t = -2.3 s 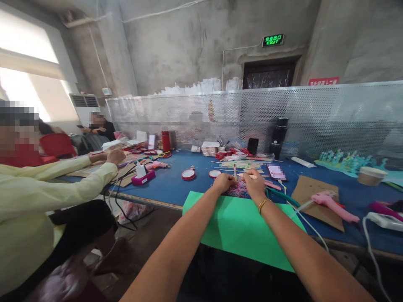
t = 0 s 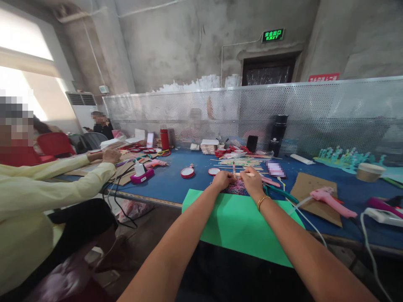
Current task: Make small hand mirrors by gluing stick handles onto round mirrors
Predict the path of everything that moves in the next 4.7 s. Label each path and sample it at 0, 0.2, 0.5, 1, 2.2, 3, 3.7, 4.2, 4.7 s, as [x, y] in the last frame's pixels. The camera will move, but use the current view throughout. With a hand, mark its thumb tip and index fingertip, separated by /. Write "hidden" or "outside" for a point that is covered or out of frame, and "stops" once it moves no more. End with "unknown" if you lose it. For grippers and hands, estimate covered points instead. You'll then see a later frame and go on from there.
thin wooden stick: [247, 173] [248, 173] [249, 173] [248, 173] [248, 173] [250, 173] [254, 164] [256, 166] [252, 167]
right hand: [242, 173]/[242, 176] [242, 173]/[243, 175] [244, 172]/[244, 175] [243, 172]/[243, 176] [242, 173]/[243, 175] [244, 170]/[242, 171] [245, 162]/[246, 165] stops

